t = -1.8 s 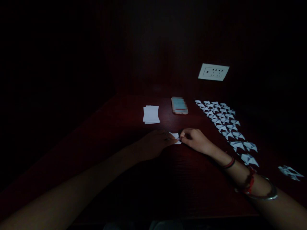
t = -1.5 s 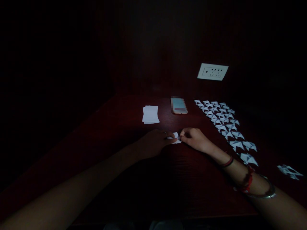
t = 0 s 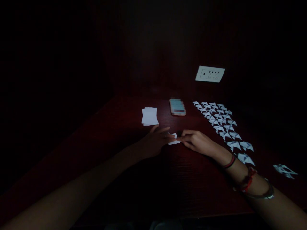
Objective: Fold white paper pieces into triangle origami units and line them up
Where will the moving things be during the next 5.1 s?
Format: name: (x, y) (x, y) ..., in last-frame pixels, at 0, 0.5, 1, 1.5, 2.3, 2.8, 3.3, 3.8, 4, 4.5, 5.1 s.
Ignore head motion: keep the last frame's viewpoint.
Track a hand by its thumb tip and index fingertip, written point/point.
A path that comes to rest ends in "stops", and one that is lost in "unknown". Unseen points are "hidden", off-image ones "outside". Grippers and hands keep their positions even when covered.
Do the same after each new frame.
left hand: (161, 143)/(177, 140) (158, 145)/(175, 140) (161, 146)/(175, 140) (163, 149)/(175, 143) (163, 148)/(174, 142) (164, 147)/(175, 143) (164, 146)/(175, 144) (165, 146)/(175, 142) (164, 146)/(175, 142) (167, 150)/(177, 144) (165, 149)/(174, 143)
right hand: (185, 143)/(176, 142) (187, 141)/(180, 141) (181, 143)/(180, 143) (182, 141)/(180, 143) (180, 145)/(178, 147) (182, 145)/(179, 146) (182, 146)/(177, 145) (184, 146)/(179, 145) (188, 146)/(184, 146) (183, 145)/(176, 141) (183, 146)/(178, 142)

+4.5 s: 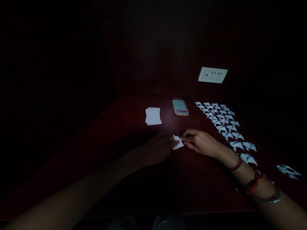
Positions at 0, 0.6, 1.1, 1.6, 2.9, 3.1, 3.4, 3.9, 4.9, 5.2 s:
right hand: (186, 144)/(179, 141) (186, 145)/(181, 141) (187, 144)/(183, 146) (187, 141)/(185, 143) (187, 143)/(182, 143) (188, 145)/(181, 144) (190, 145)/(183, 144) (187, 143)/(182, 141) (185, 146)/(182, 148) (186, 147)/(180, 148)

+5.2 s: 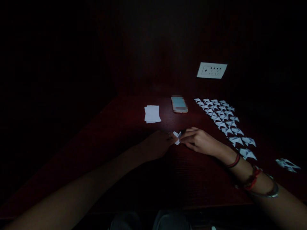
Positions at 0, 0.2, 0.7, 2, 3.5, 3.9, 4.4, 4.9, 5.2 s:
left hand: (169, 145)/(179, 140) (168, 145)/(180, 139) (169, 144)/(179, 140) (172, 136)/(176, 133) (173, 147)/(179, 144) (173, 147)/(180, 145) (171, 146)/(182, 145) stops
right hand: (185, 143)/(179, 145) (186, 144)/(179, 147) (186, 141)/(179, 141) (185, 144)/(179, 139) (185, 145)/(180, 144) (183, 140)/(181, 141) (182, 138)/(183, 141) (184, 140)/(181, 138) (183, 141)/(183, 138)

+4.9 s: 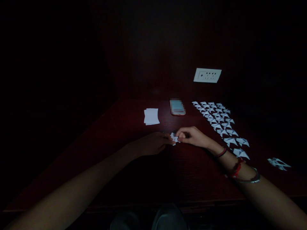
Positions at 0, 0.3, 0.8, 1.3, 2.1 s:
right hand: (180, 141)/(178, 138) (179, 141)/(179, 138) (181, 141)/(175, 143) (185, 143)/(176, 145) (185, 142)/(178, 139)

